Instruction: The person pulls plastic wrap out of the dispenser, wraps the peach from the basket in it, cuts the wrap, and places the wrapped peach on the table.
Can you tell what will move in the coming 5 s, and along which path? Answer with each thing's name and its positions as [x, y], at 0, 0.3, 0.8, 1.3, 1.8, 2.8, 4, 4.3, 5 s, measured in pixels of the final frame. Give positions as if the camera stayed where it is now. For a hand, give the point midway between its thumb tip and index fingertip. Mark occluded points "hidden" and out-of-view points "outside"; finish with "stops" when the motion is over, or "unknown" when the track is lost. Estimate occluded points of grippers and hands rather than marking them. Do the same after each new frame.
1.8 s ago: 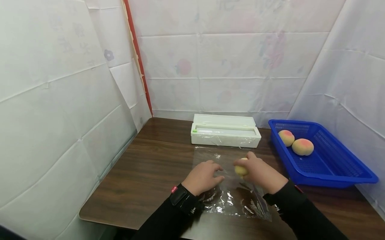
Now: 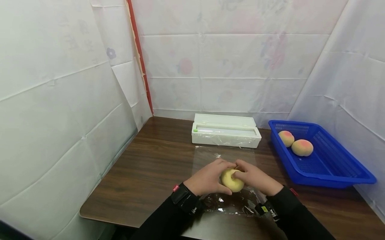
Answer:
yellow-pink peach: [232, 180] [234, 178] [231, 172] [230, 176] [230, 183] [230, 190] stops
clear plastic wrap sheet: [229, 194] [229, 194] [229, 194] [229, 194] [229, 194] [229, 194] [229, 194] [229, 194] [234, 173]
left hand: [230, 182] [230, 180] [226, 171] [225, 176] [224, 185] [222, 193] [226, 191] [220, 184] [195, 206]
right hand: [227, 174] [227, 171] [228, 166] [226, 170] [225, 177] [224, 187] [229, 181] [238, 177] [248, 209]

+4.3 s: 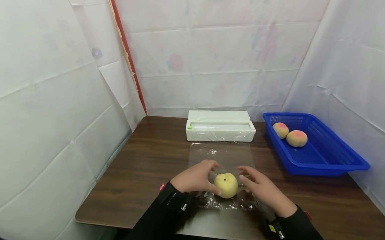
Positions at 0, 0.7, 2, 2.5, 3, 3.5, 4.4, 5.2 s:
yellow-pink peach: [226, 185] [226, 185] [226, 185] [226, 185] [226, 185] [226, 185] [219, 161] [218, 160]
left hand: [216, 181] [192, 205] [185, 203] [185, 196] [195, 188] [195, 200] [211, 165] [212, 162]
right hand: [234, 173] [244, 204] [253, 207] [253, 199] [252, 195] [254, 197] [221, 157] [216, 160]

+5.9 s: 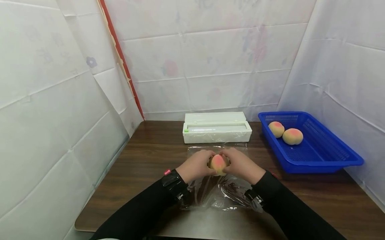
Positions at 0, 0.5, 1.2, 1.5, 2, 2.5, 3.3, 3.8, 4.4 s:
yellow-pink peach: [219, 165] [220, 179] [221, 183] stops
clear plastic wrap sheet: [220, 180] [220, 180] [220, 180] [220, 180] [220, 175] [220, 174] [223, 172] [228, 172] [227, 171]
left hand: [212, 168] [213, 183] [203, 188] [188, 207] [183, 210] [183, 199] [206, 179] [221, 185] [220, 184]
right hand: [217, 165] [219, 181] [228, 181] [241, 201] [246, 206] [249, 195] [248, 193] [248, 192] [221, 185]

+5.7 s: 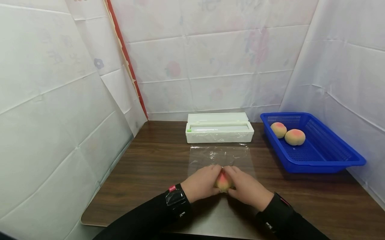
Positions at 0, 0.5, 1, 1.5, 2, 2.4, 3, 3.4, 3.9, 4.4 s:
yellow-pink peach: [224, 180] [223, 176] [222, 169] [223, 166] [223, 164] [222, 164] [222, 164] [221, 164] [221, 164] [221, 161]
left hand: [217, 183] [216, 178] [213, 166] [214, 165] [215, 164] [215, 163] [217, 162] [217, 162] [217, 161] [218, 157]
right hand: [220, 181] [219, 176] [217, 165] [218, 157] [233, 158] [225, 156] [218, 162] [219, 163] [219, 162] [217, 156]

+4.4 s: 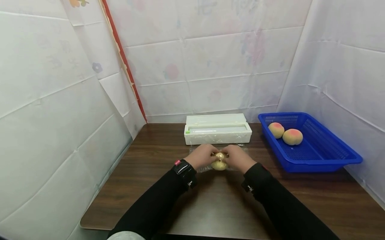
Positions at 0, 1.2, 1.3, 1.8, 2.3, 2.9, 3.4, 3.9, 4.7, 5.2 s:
yellow-pink peach: [220, 161] [219, 156] [219, 157] [220, 155] [219, 155] [219, 151] [218, 146] stops
clear plastic wrap sheet: [220, 159] [219, 157] [219, 157] [223, 156] [220, 154] [219, 148] [218, 144] [217, 143] [217, 145] [218, 146]
left hand: [216, 158] [212, 149] [211, 149] [214, 154] [214, 153] [212, 156] [213, 150] [212, 147] [203, 145] [202, 151]
right hand: [216, 157] [216, 152] [217, 152] [219, 145] [218, 154] [216, 156] [213, 146] [215, 145] [221, 145] [224, 151]

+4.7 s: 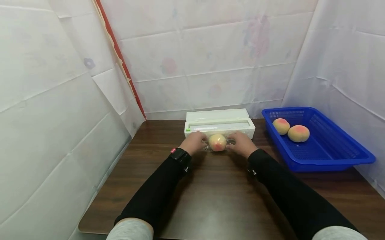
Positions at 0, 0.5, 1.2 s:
left hand: [203, 144] [202, 150] [185, 128]
right hand: [221, 143] [225, 150] [210, 129]

